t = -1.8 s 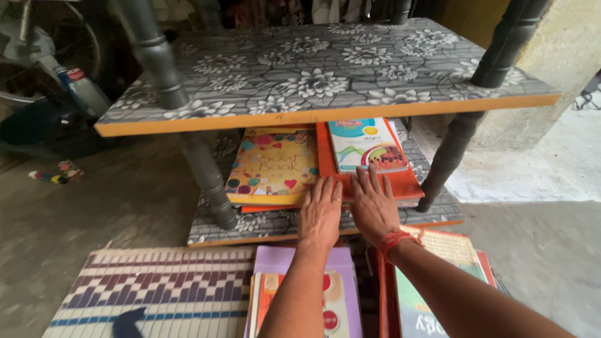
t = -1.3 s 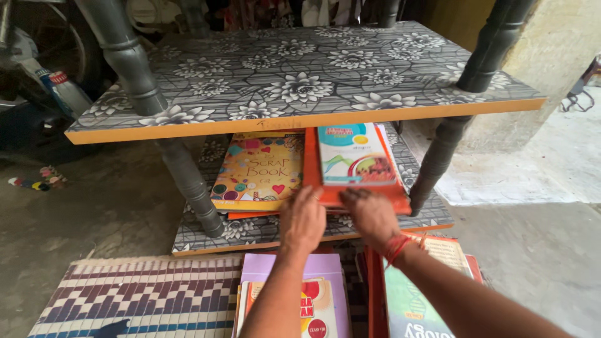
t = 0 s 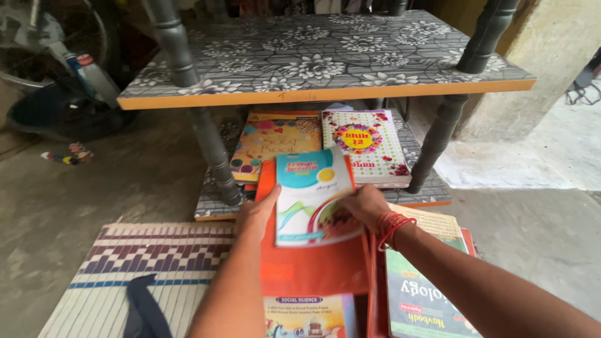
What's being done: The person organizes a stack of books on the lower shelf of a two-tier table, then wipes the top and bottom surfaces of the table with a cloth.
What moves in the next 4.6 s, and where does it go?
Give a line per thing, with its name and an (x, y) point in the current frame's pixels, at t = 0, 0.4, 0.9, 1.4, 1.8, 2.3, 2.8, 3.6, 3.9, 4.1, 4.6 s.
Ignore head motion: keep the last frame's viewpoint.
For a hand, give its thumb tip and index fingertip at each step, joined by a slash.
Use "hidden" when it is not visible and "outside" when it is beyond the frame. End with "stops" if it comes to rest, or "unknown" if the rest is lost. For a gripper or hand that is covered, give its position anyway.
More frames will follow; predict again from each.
teal and white Sanskrit book with orange folder: (313, 214) (301, 272) (311, 292) stops
yellow scrapbook: (274, 141) (274, 141) (274, 141) (274, 141) (278, 146) (281, 145) (281, 145) (286, 138) (287, 164) (290, 173) (299, 209)
left hand: (280, 190)/(258, 211) (268, 267)/(244, 258) (265, 259)/(242, 252) (280, 200)/(283, 171) (275, 179)/(281, 166) (266, 176)/(270, 163) (274, 178)/(268, 160) (261, 158)/(259, 148) (268, 201)/(274, 185) (267, 214)/(275, 197) (270, 250)/(255, 227)
right hand: (342, 201)/(348, 203) (324, 270)/(332, 280) (315, 240)/(319, 230) (300, 196)/(292, 167) (298, 180)/(291, 172) (302, 184)/(297, 165) (312, 173)/(303, 164) (309, 152)/(310, 147) (323, 195)/(318, 182) (319, 214)/(320, 200) (334, 218)/(331, 221)

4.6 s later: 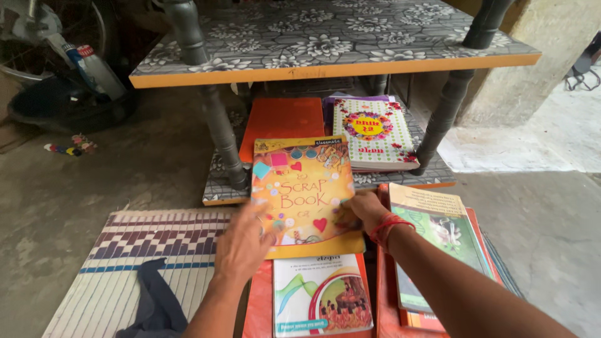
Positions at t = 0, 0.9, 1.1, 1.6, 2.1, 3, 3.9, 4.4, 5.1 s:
yellow scrapbook: (304, 197) (309, 277) (313, 267) stops
large orange-covered book: (285, 120) (285, 120) (285, 120) (285, 120) (278, 106) (279, 108) (281, 106) (284, 97) (286, 143)
left hand: (280, 232)/(264, 209) (260, 250)/(243, 247) (270, 191)/(265, 193) (263, 164)/(264, 151) (262, 164)/(265, 157) (267, 158)/(268, 140) (270, 139)/(271, 126) (267, 121)/(266, 109) (269, 187)/(281, 165)
right hand: (341, 203)/(337, 207) (344, 219)/(362, 222) (324, 173)/(327, 170) (298, 167)/(299, 149) (295, 169)/(301, 150) (301, 158)/(295, 148) (307, 150)/(307, 141) (318, 129)/(314, 116) (326, 182)/(318, 162)

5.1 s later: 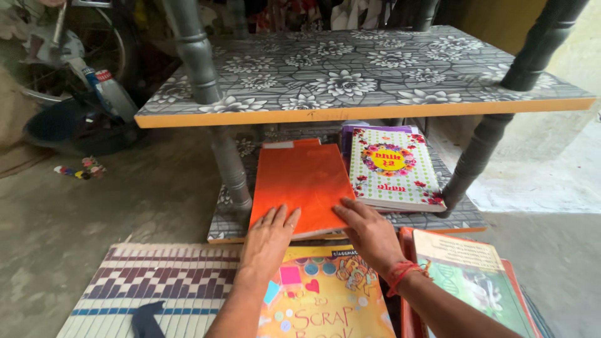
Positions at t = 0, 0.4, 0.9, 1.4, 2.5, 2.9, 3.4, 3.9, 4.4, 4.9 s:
large orange-covered book: (302, 188) (307, 204) (304, 227) (294, 231) (325, 336) (312, 332) (321, 308) stops
orange notebook with white label: (293, 144) (293, 144) (293, 144) (293, 144) (293, 144) (293, 144) (293, 144) (293, 144) (294, 164) (299, 178)
left hand: (281, 229)/(296, 204) (276, 257)/(304, 235) (273, 251)/(253, 220) (255, 233)/(247, 239) (266, 315)/(248, 308) (270, 296)/(252, 291) (304, 233)/(302, 206) (293, 220)/(297, 194) (289, 210)/(292, 189) (280, 218)/(292, 206)
right hand: (344, 228)/(336, 205) (354, 210)/(357, 213) (339, 254)/(335, 255) (335, 214)/(340, 220) (337, 286)/(358, 296) (336, 288)/(363, 280) (333, 239)/(341, 214) (331, 212)/(324, 188) (316, 203)/(309, 186) (316, 212)/(311, 212)

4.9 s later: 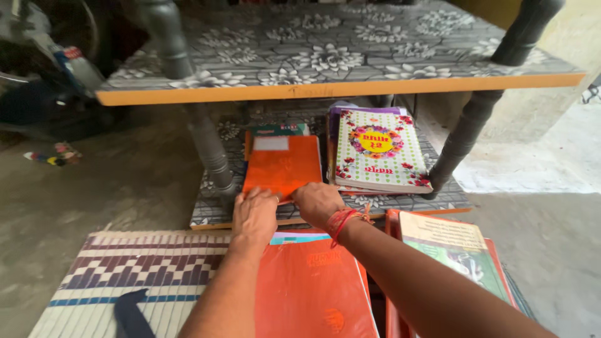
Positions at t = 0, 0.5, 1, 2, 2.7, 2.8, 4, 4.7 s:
orange notebook with white label: (284, 167) (296, 245) (302, 294) (306, 308) stops
green Digdarshika Science book: (279, 131) (279, 131) (279, 131) (279, 131) (284, 159) (285, 157) (297, 249) (289, 254)
left hand: (266, 208)/(278, 195) (285, 289)/(290, 278) (271, 250)/(271, 203) (275, 198)/(279, 177) (271, 195)/(271, 177) (266, 196)/(273, 177) (271, 291)/(276, 281) (277, 244)/(255, 210)
right hand: (303, 201)/(298, 202) (316, 264)/(313, 257) (292, 248)/(304, 207) (297, 199)/(295, 172) (294, 189)/(299, 180) (294, 190)/(299, 183) (302, 245)/(327, 239) (284, 262)/(305, 219)

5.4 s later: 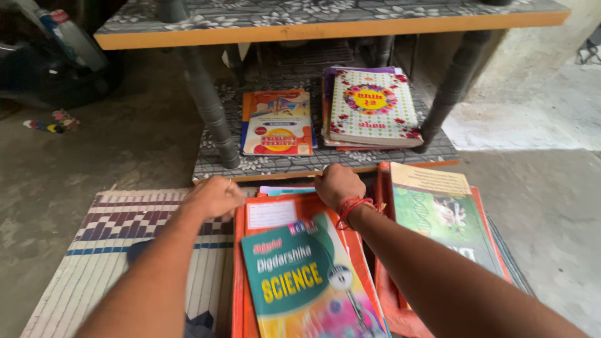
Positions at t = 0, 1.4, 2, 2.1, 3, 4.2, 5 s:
Pariksha Adhyayan Science book: (278, 123) (286, 121) (284, 141) (285, 148) (317, 258) (306, 253) (306, 253)
orange and blue People notebook: hidden hidden (275, 104) (275, 104) (275, 104) (275, 104) (283, 123)
left hand: (241, 200)/(238, 202) (272, 156)/(270, 146) (274, 177)/(278, 182) (270, 184)/(274, 185) (281, 199)/(279, 175) (270, 161)/(271, 158) (269, 163)/(269, 162)
right hand: (316, 178)/(326, 184) (294, 156)/(293, 148) (301, 177)/(297, 176) (302, 180)/(298, 182) (293, 199)/(308, 178) (290, 165)/(297, 140) (301, 157)/(301, 149)

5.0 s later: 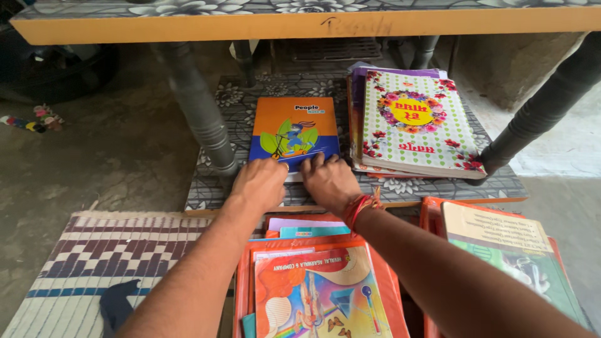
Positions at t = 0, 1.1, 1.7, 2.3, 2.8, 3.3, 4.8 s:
orange and blue People notebook: (295, 134) (292, 139) (298, 172) (306, 307) (309, 334) (257, 287) (257, 287)
white floral-cover book: (417, 122) (417, 122) (417, 122) (417, 122) (417, 122) (417, 122) (428, 144)
left hand: (274, 182)/(275, 180) (275, 184)/(280, 186) (253, 203)/(260, 203) outside/(291, 336) (296, 243)/(276, 217) (388, 164)/(399, 138) (384, 185)/(395, 165)
right hand: (315, 175)/(316, 166) (314, 177)/(313, 173) (328, 213)/(324, 201) (323, 235)/(326, 207) (320, 219)/(338, 223) (410, 183)/(413, 149) (428, 187)/(412, 173)

